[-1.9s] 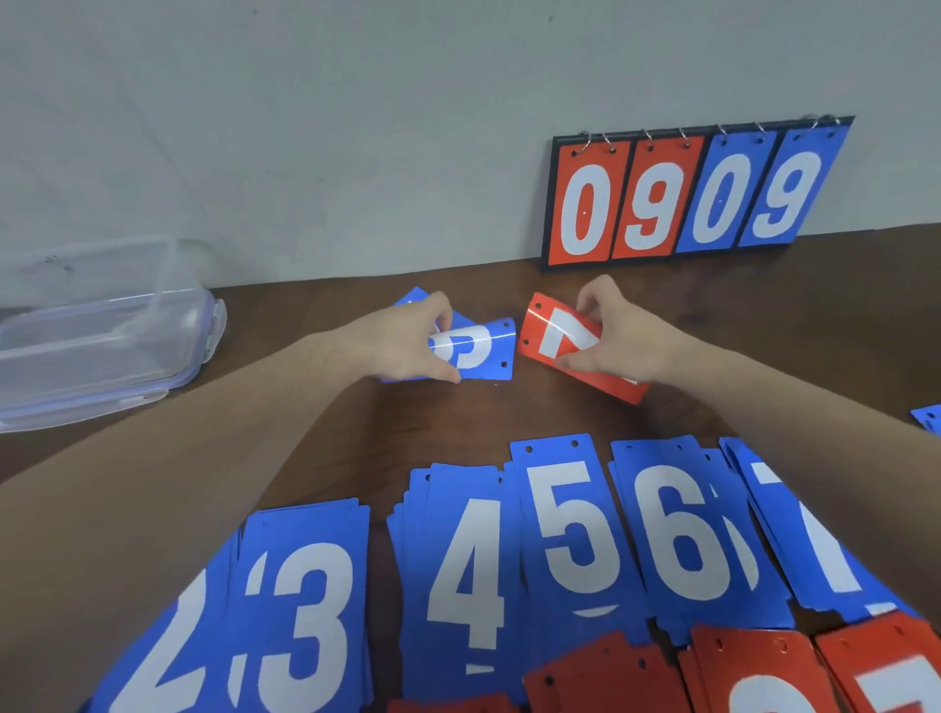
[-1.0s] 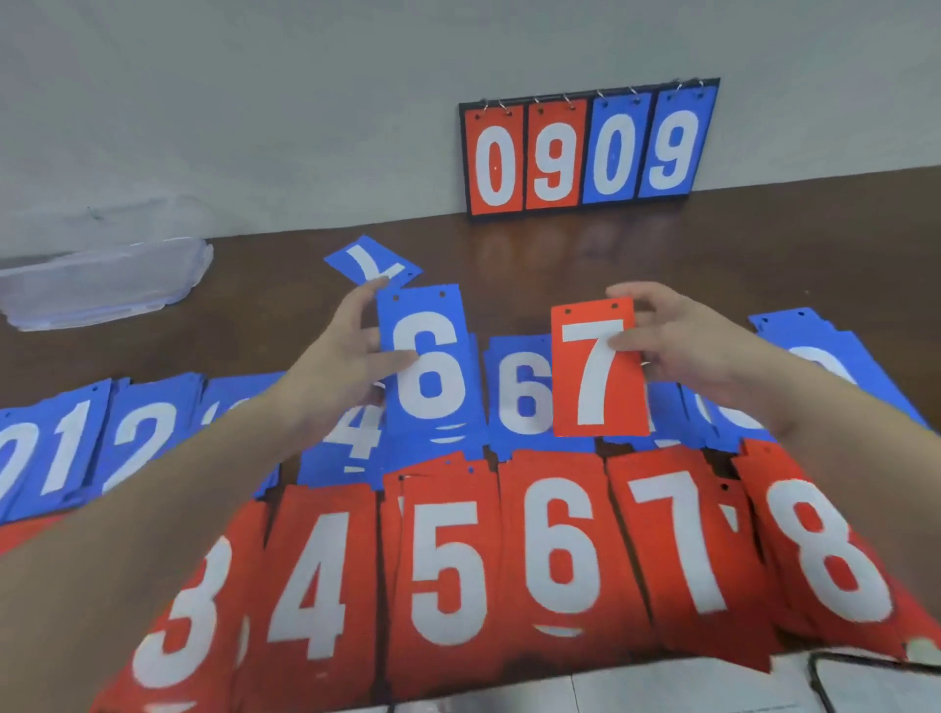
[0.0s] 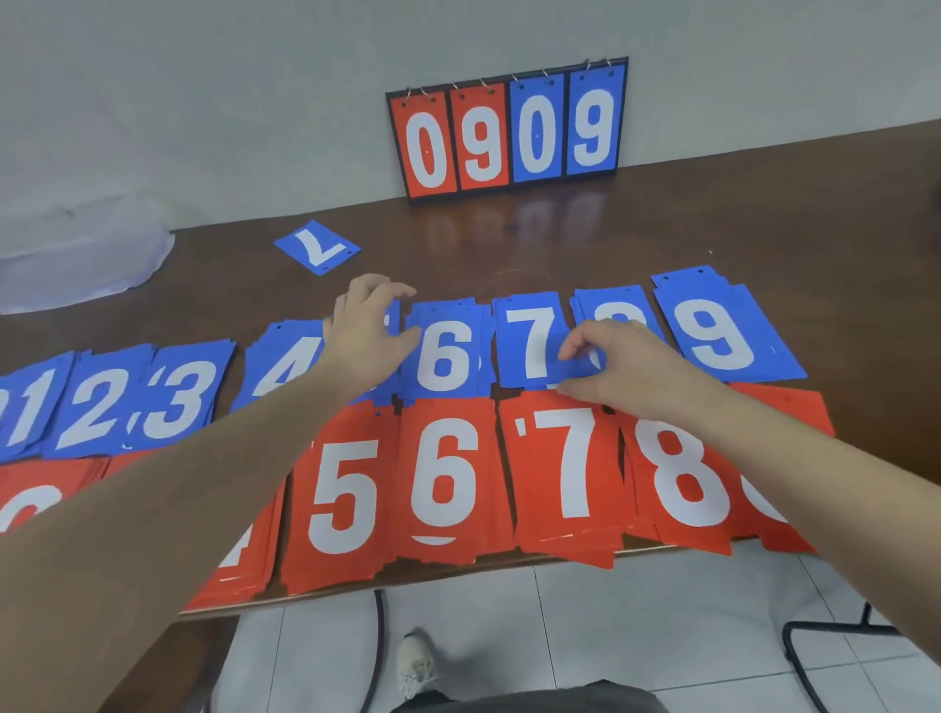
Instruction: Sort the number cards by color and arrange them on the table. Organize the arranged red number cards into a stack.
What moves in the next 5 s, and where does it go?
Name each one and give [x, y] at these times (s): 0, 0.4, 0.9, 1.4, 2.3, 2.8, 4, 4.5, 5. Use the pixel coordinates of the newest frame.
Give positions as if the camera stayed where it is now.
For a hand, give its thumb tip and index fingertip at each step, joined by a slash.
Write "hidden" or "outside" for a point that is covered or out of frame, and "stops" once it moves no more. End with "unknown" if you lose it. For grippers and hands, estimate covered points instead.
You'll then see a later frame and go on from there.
blue number 7 card: [318, 247] [318, 247] [329, 251] [329, 249] [529, 328] [527, 349] hidden hidden hidden
left hand: [413, 329]/[412, 293] [317, 305]/[321, 280] [241, 295]/[258, 285] [251, 295]/[262, 287] [389, 290]/[400, 268] [298, 345]/[306, 322] outside outside outside
right hand: [557, 388]/[562, 364] [440, 307]/[440, 297] [309, 272]/[332, 244] [332, 267]/[341, 240] [532, 289]/[532, 295] [443, 311]/[427, 285] outside outside outside

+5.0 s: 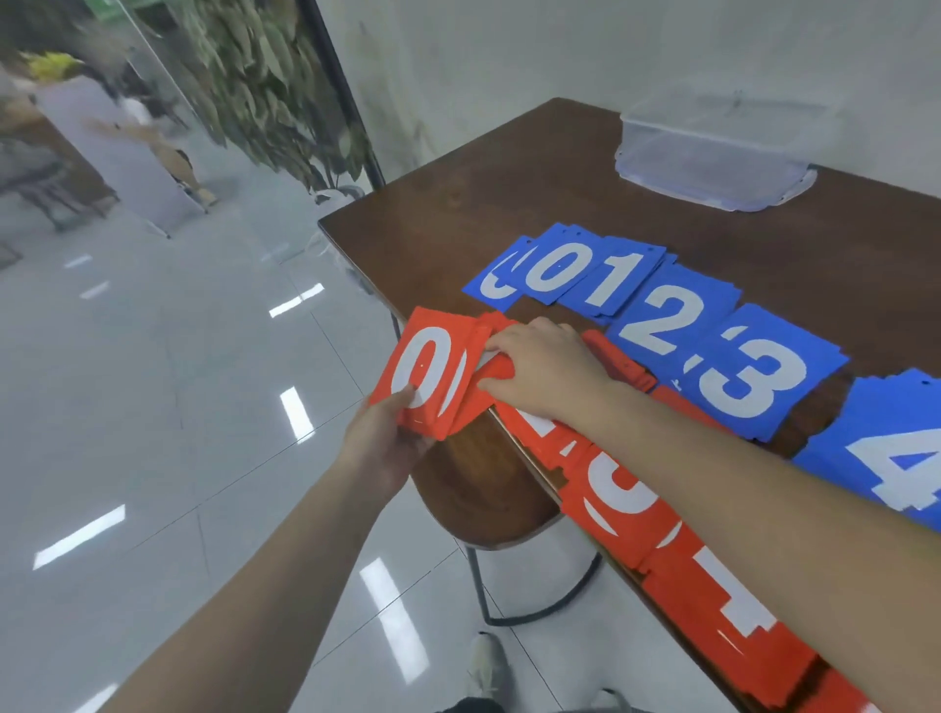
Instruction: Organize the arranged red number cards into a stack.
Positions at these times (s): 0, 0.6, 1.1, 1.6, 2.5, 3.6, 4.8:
stack of red number cards with 0 on top: [428, 369] [393, 389] [397, 422] [388, 428] [405, 505] [624, 686] outside
pile of red number 2 cards: [541, 432] [542, 398] [506, 421] hidden hidden hidden hidden
pile of red number 3 cards: [617, 492] [617, 492] [617, 492] [638, 464] hidden hidden hidden
pile of red number 4 cards: [728, 603] [728, 603] [728, 603] [728, 603] [659, 626] hidden hidden
pile of red number 5 cards: outside outside outside outside outside [908, 698] hidden
left hand: [426, 388]/[419, 375] [399, 401]/[397, 395] [425, 422]/[427, 414] [418, 424]/[423, 417] [467, 479]/[468, 451] [576, 588]/[552, 547] [708, 593]/[699, 542]
right hand: [476, 376]/[482, 346] [563, 393]/[558, 384] [486, 439]/[498, 392] [631, 478]/[630, 445] [702, 571]/[704, 539] outside/[898, 669] outside

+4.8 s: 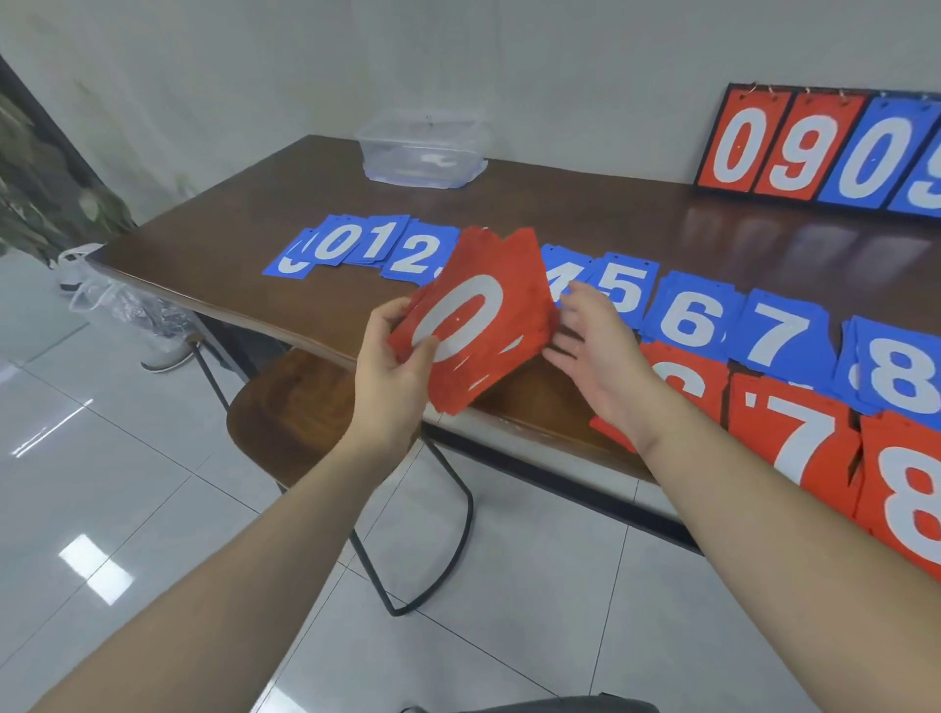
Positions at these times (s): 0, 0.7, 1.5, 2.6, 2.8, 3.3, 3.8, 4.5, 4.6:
stack of red number cards with 0 on top: [470, 318] [506, 349] [504, 354] [562, 436] [581, 437] [571, 453] [672, 484] [778, 516] [777, 516]
pile of red number 6 cards: [682, 388] [682, 388] [682, 388] [624, 411] [627, 419] hidden hidden hidden hidden
pile of red number 7 cards: [794, 438] [794, 438] [794, 438] [794, 438] [794, 438] [770, 444] [758, 475] hidden hidden
pile of red number 8 cards: [906, 492] [906, 492] [906, 492] [906, 492] [906, 492] [906, 492] [906, 492] [895, 516] [885, 511]
left hand: [434, 329]/[416, 297] [469, 354]/[481, 318] [473, 358]/[477, 310] [561, 462]/[539, 432] [582, 463]/[549, 438] [572, 484]/[552, 465] [672, 517]/[623, 484] [782, 561]/[724, 513] [789, 561]/[724, 518]
right hand: [552, 299]/[560, 285] [558, 291]/[561, 302] [543, 290]/[540, 313] [656, 457]/[640, 434] [653, 461]/[660, 434] [805, 468]/[783, 448] [776, 499]/[799, 476] outside/[898, 542] [917, 550]/[893, 531]

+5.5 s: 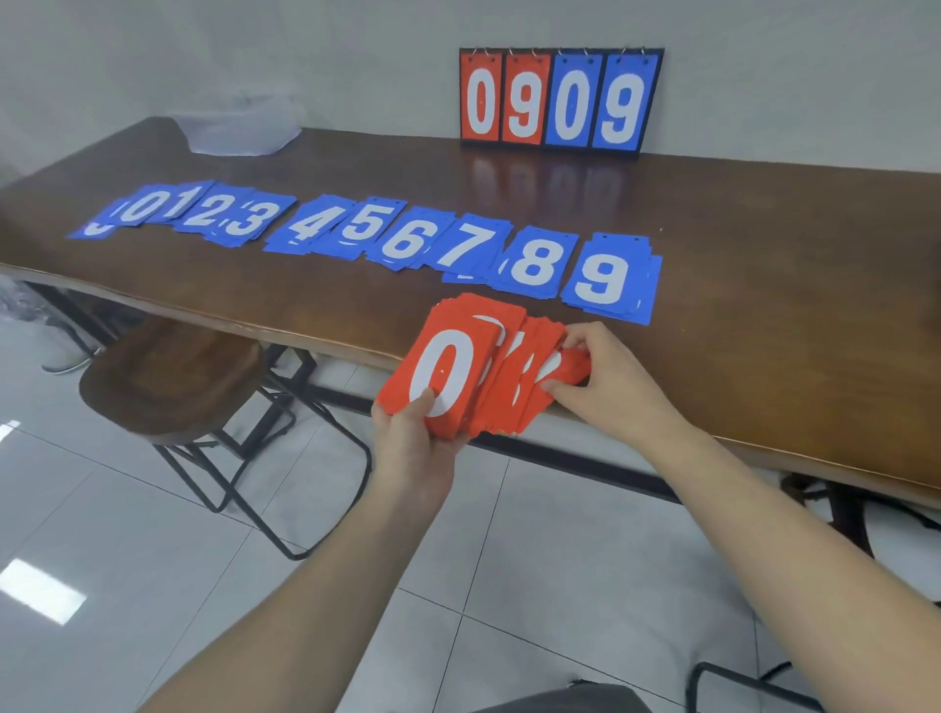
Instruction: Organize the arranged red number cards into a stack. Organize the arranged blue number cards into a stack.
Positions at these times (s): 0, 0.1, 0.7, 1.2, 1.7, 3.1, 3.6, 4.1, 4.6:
stack of red number cards with 0 on top: [459, 368] [470, 368] [493, 299] [489, 316] [495, 316] [343, 260] [298, 200] [351, 175] [367, 178]
left hand: [441, 394]/[421, 371] [452, 391]/[427, 370] [457, 329]/[448, 281] [463, 339]/[457, 288] [468, 333]/[461, 276] [319, 258]/[288, 221] [269, 207]/[256, 192] [262, 157]/[263, 147] [193, 186]/[191, 176]
right hand: [548, 386]/[561, 353] [552, 384]/[552, 340] [548, 219]/[538, 242] [517, 237]/[518, 259] [535, 240]/[526, 252] [358, 180]/[379, 191] [311, 179]/[313, 178] [359, 149]/[362, 152] [264, 163]/[261, 155]

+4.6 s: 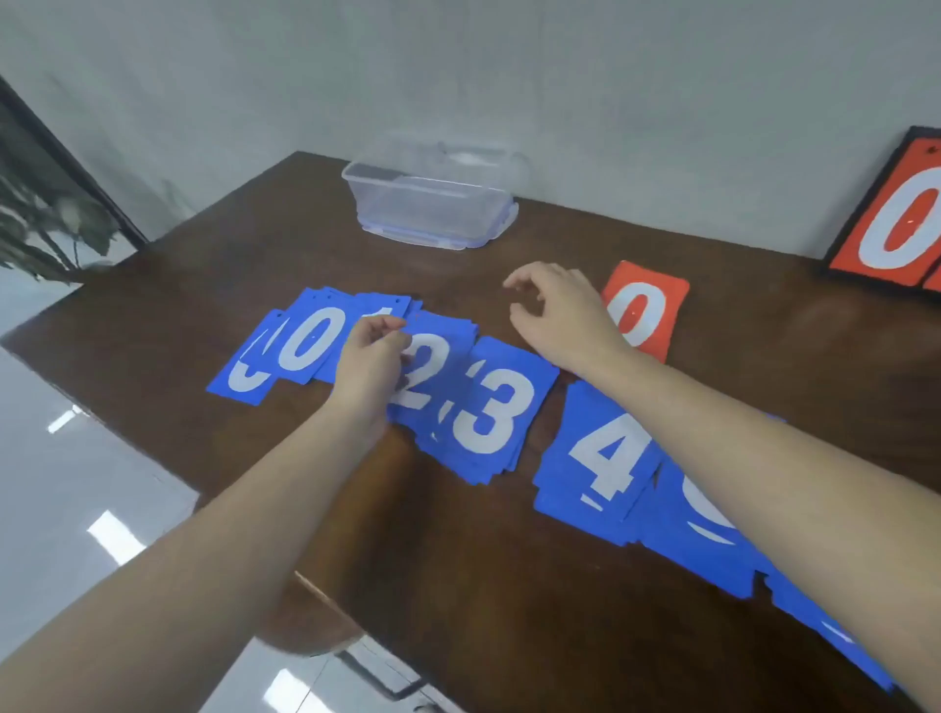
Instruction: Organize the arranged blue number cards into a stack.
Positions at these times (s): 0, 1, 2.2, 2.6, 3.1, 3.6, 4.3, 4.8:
stack of blue number cards with 0 on top: [297, 341] [260, 371] [180, 456] [191, 484] [203, 480] [248, 509] [280, 546] [302, 579]
pile of blue number 1 cards: [375, 312] [375, 312] [307, 391] [240, 465] hidden hidden hidden hidden
pile of blue number 2 cards: [426, 368] [426, 368] [426, 368] [426, 368] [410, 386] [343, 446] hidden hidden
pile of blue number 3 cards: [493, 409] [493, 409] [493, 409] [493, 409] [493, 409] [493, 409] [475, 423] [388, 553]
left hand: [402, 338]/[403, 326] [134, 421]/[132, 453] [139, 469]/[148, 454] [151, 498]/[154, 480] [154, 492]/[136, 482] [211, 526]/[196, 516] [244, 577]/[251, 554] [260, 606]/[256, 578]
right hand: [516, 306]/[507, 287] [252, 346]/[271, 311] [278, 390]/[302, 354] [261, 422]/[220, 400] [368, 364]/[370, 328] [357, 408]/[341, 406] [455, 402]/[460, 359] [414, 486]/[372, 459]

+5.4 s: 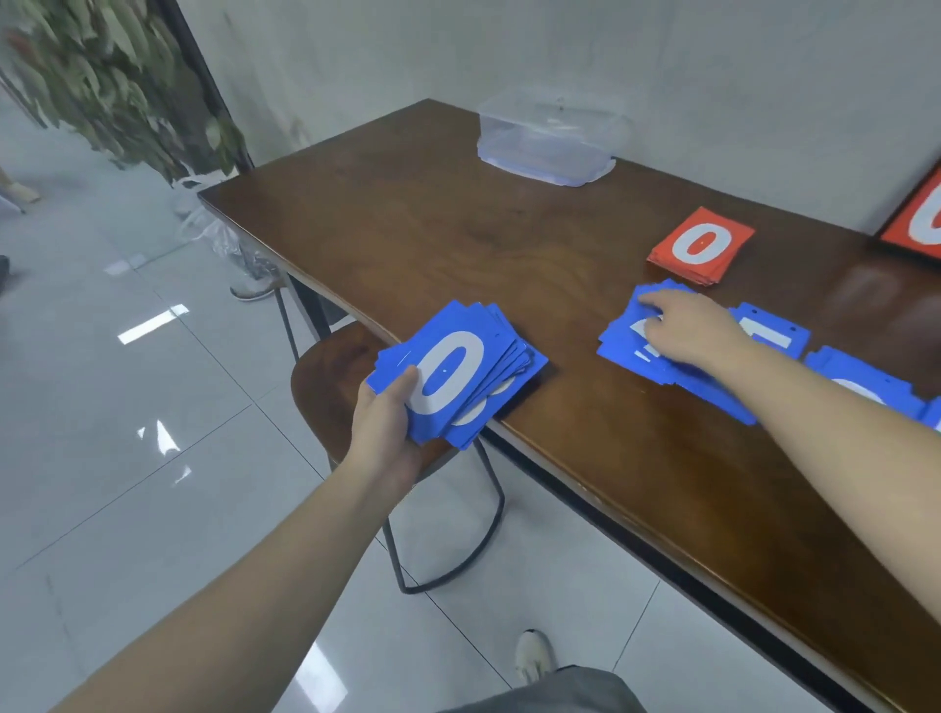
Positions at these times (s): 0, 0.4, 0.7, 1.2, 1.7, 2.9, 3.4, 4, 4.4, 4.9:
stack of blue number cards with 0 on top: [448, 370] [466, 398] [483, 421] [529, 418] [581, 430] [751, 482] [720, 502] [677, 497] [698, 479] [697, 529]
pile of blue number 4 cards: [641, 335] [581, 382] [567, 425] hidden hidden hidden hidden hidden hidden hidden
pile of blue number 5 cards: [765, 338] [765, 338] [765, 338] [765, 365] [717, 407] hidden hidden hidden hidden hidden
pile of blue number 6 cards: [860, 382] [860, 382] [860, 382] [860, 382] [860, 382] [860, 382] [860, 382] [860, 382] [816, 413] [731, 496]
left hand: [419, 368]/[426, 353] [436, 401]/[446, 387] [458, 422]/[453, 406] [494, 422]/[496, 405] [546, 439]/[551, 415] [734, 482]/[760, 453] [698, 501]/[693, 418] [648, 495]/[646, 457] [668, 486]/[630, 437] [685, 546]/[671, 529]
right hand: [656, 320]/[644, 295] [582, 354]/[589, 328] [605, 393]/[562, 370] [722, 369]/[698, 335] [697, 404]/[678, 376] [822, 364]/[797, 388] [756, 417]/[752, 431] [755, 417]/[704, 434] [841, 407]/[840, 373] [798, 470]/[758, 457]

